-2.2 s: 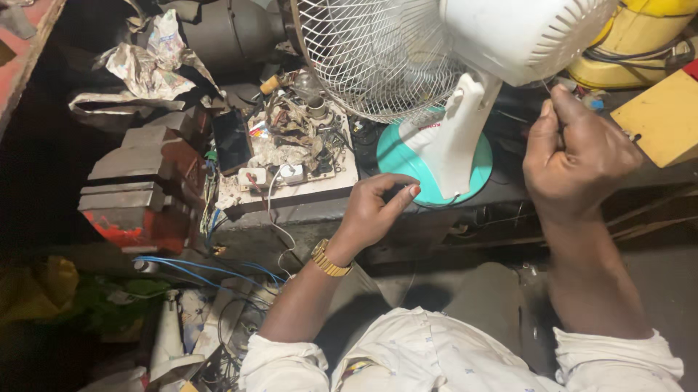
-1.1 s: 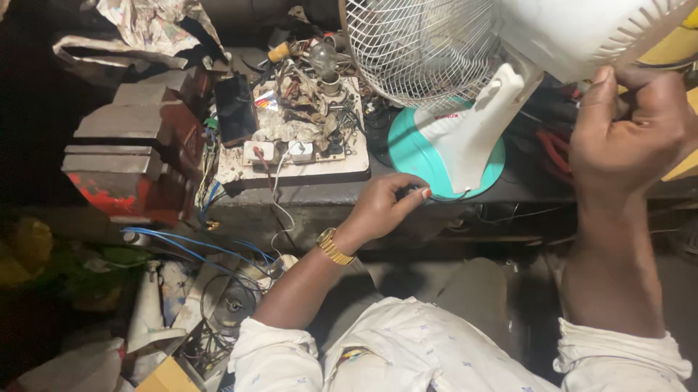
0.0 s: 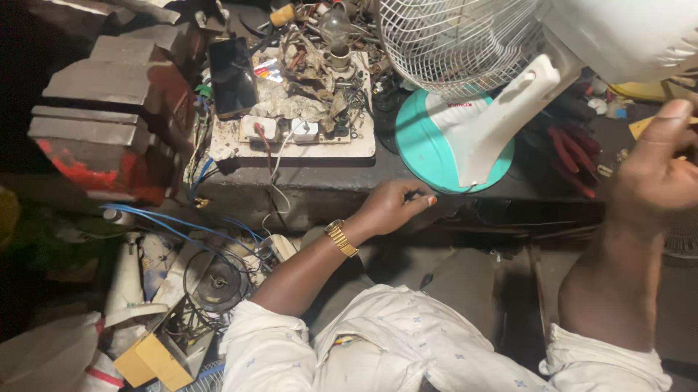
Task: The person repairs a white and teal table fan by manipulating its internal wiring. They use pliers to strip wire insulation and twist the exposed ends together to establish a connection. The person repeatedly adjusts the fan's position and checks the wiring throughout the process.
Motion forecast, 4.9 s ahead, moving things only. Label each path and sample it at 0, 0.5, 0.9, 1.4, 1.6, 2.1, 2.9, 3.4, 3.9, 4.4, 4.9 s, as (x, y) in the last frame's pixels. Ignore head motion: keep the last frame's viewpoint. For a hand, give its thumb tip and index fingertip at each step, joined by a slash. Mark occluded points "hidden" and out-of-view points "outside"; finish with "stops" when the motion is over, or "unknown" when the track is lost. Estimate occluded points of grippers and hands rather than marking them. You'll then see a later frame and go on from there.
white and teal table fan: (519, 63) (519, 63) (519, 63) (519, 63) (519, 63) (519, 63) (552, 56) (543, 63) (558, 42) (569, 35) (561, 41)
left hand: (432, 202)/(429, 197) (432, 209)/(427, 205) (434, 212)/(431, 207) (435, 213)/(432, 210) (435, 213)/(432, 210) (464, 190)/(457, 172) (524, 155)/(512, 119) (520, 148)/(514, 115) (492, 137)/(511, 112) (471, 117)/(503, 102) (468, 112)/(504, 100)
right hand: (672, 118)/(648, 107) (656, 100)/(659, 85) (676, 75)/(659, 69) (666, 85)/(657, 67) outside/(675, 106) outside outside outside outside outside outside

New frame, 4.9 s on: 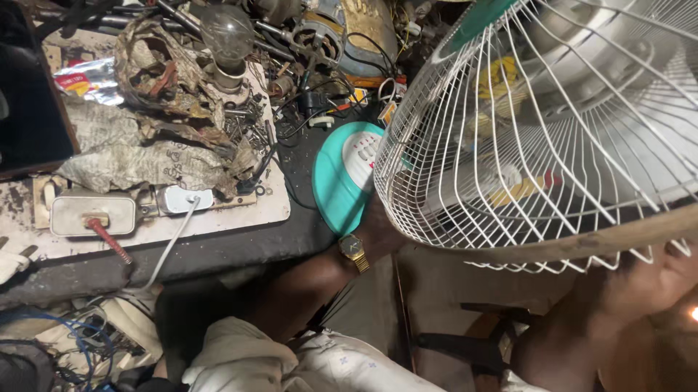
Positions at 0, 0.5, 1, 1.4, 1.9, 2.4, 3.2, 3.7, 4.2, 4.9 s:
white and teal table fan: (534, 142) (510, 156) (492, 152) (495, 124) (468, 105) (461, 104) (511, 169) stops
thin metal wire: hidden (569, 255) (579, 291) (642, 282) (647, 321) (648, 305) (522, 296) (512, 283) (519, 272) (515, 284)
left hand: (395, 163)/(436, 158) (406, 179)/(441, 173) (424, 185)/(457, 187) (435, 212)/(455, 194) (440, 212)/(434, 176) (438, 212)/(434, 175) (485, 302)/(498, 273) (487, 287)/(502, 278) (495, 264)/(502, 254) (486, 251)/(489, 253)
right hand: (646, 243)/(637, 235) (612, 229)/(611, 223) (639, 248)/(638, 243) (651, 296)/(649, 297) (654, 336)/(657, 336) (654, 318)/(659, 318) (524, 305)/(522, 298) (510, 273)/(507, 267) (519, 275)/(518, 269) (514, 291)/(520, 285)

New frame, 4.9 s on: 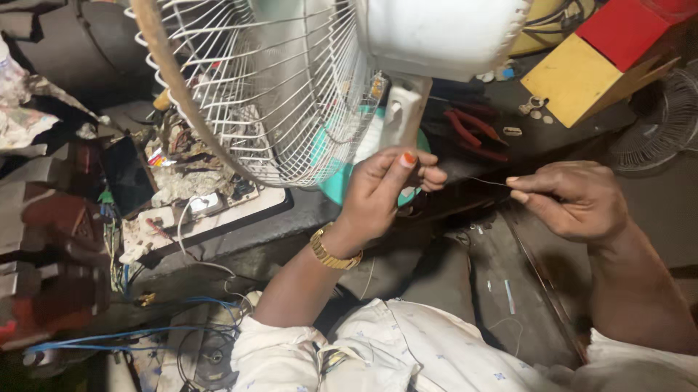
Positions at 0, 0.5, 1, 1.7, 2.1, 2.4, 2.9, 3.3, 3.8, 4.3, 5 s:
thin metal wire: (489, 182) (464, 177) (481, 183) (524, 180) (510, 176) (503, 163) (617, 102) (619, 89) (611, 86) (584, 68) (553, 37)
left hand: (406, 158)/(428, 160) (404, 152)/(427, 157) (425, 160)/(444, 166) (484, 190)/(459, 171) (447, 171)/(454, 165) (419, 153)/(438, 159) (424, 167)/(437, 163) (410, 172)/(422, 172) (407, 177)/(416, 177) (393, 189)/(403, 189) (364, 203)/(372, 202)
right hand: (519, 192)/(516, 182) (482, 179)/(496, 186) (497, 191)/(515, 195) (555, 187)/(549, 182) (546, 181)/(544, 178) (539, 172)/(539, 163) (638, 117)/(642, 111) (655, 120)/(657, 113) (648, 119)/(651, 111) (609, 84)/(610, 78) (574, 54)/(574, 43)

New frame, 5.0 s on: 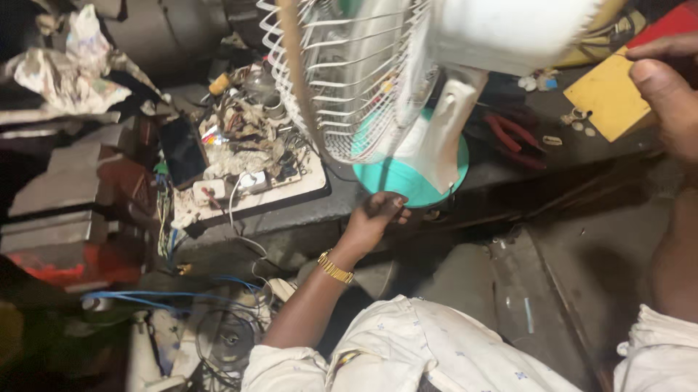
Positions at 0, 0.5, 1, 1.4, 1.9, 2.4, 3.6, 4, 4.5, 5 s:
thin metal wire: (619, 54) (631, 37) (641, 42) (638, 46) (635, 52) (628, 45) (641, 37) (630, 44) (614, 55) (611, 65)
left hand: (398, 201)/(405, 201) (404, 205)/(411, 205) (404, 205)/(411, 206) (407, 206)/(413, 207) (407, 206)/(414, 207) (407, 206)/(412, 206) (406, 206)/(413, 208) (383, 185)/(369, 168) (371, 162)/(341, 129) (368, 150)/(351, 128)
right hand: (641, 73)/(640, 63) (655, 53)/(648, 50) (660, 62)/(658, 52) (664, 70)/(659, 60) (655, 85)/(651, 68) (653, 69)/(650, 59) (667, 69)/(656, 58) (643, 81)/(644, 54) (629, 65)/(632, 55) (627, 96)/(624, 80)

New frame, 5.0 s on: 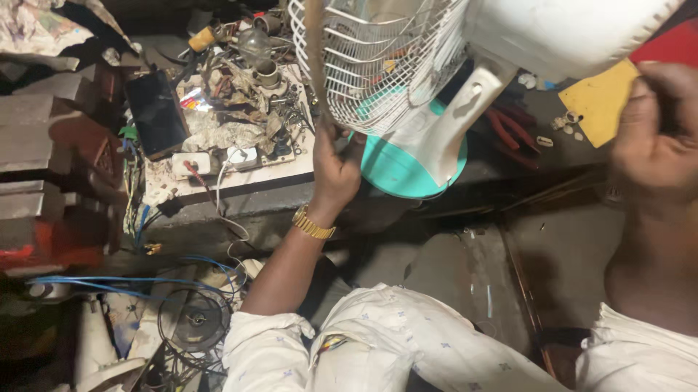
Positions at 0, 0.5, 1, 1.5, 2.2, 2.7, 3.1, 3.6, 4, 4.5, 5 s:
white and teal table fan: (442, 61) (443, 56) (444, 56) (440, 59) (441, 47) (438, 48) (439, 51) (438, 50) (436, 52) (432, 50) (423, 44)
thin metal wire: (633, 65) (631, 66) (629, 68) (628, 69) (625, 63) (616, 63) (620, 71) (618, 62) (615, 65) (608, 68) (605, 65)
left hand: (363, 133)/(345, 107) (373, 136)/(362, 114) (375, 132)/(369, 121) (375, 133)/(368, 109) (369, 132)/(362, 109) (369, 129)/(355, 104) (373, 132)/(362, 111) (371, 131)/(362, 112) (371, 129)/(363, 114) (371, 133)/(363, 123) (375, 144)/(361, 126)
right hand: (644, 100)/(643, 83) (649, 92)/(648, 79) (660, 85)/(661, 69) (634, 110)/(639, 88) (644, 79)/(643, 76) (636, 85)/(639, 77) (639, 89)/(640, 77) (631, 81)/(638, 76) (634, 92)/(635, 81) (626, 96)/(625, 89) (622, 89)/(621, 77)

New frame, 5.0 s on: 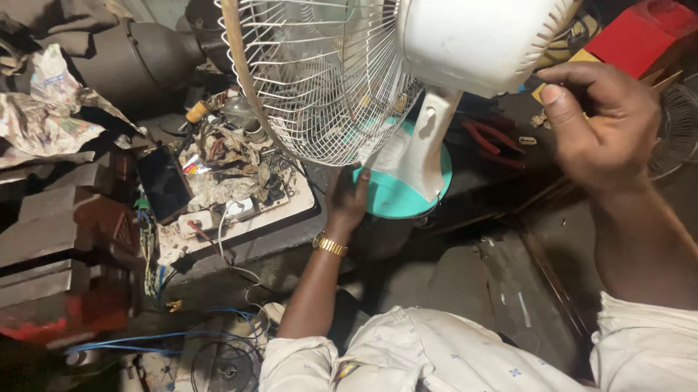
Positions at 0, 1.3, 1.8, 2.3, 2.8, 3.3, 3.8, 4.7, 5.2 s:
white and teal table fan: (390, 78) (387, 78) (387, 78) (385, 79) (380, 83) (370, 86) (380, 93) stops
thin metal wire: (533, 73) (572, 82) (603, 94) (615, 87) (571, 69) (610, 107) (543, 182) (524, 156) (523, 189)
left hand: (367, 171)/(353, 157) (356, 168)/(346, 154) (357, 166)/(347, 149) (356, 168)/(344, 149) (354, 169)/(346, 154) (358, 184)/(343, 170) (488, 199)/(518, 178) (464, 182)/(485, 154) (478, 182)/(483, 158)
right hand: (553, 91)/(551, 81) (601, 98)/(599, 96) (645, 113)/(639, 110) (656, 103)/(647, 97) (597, 78)/(592, 71) (645, 130)/(631, 121) (573, 188)/(564, 180) (552, 162)/(557, 146) (552, 229)/(548, 201)

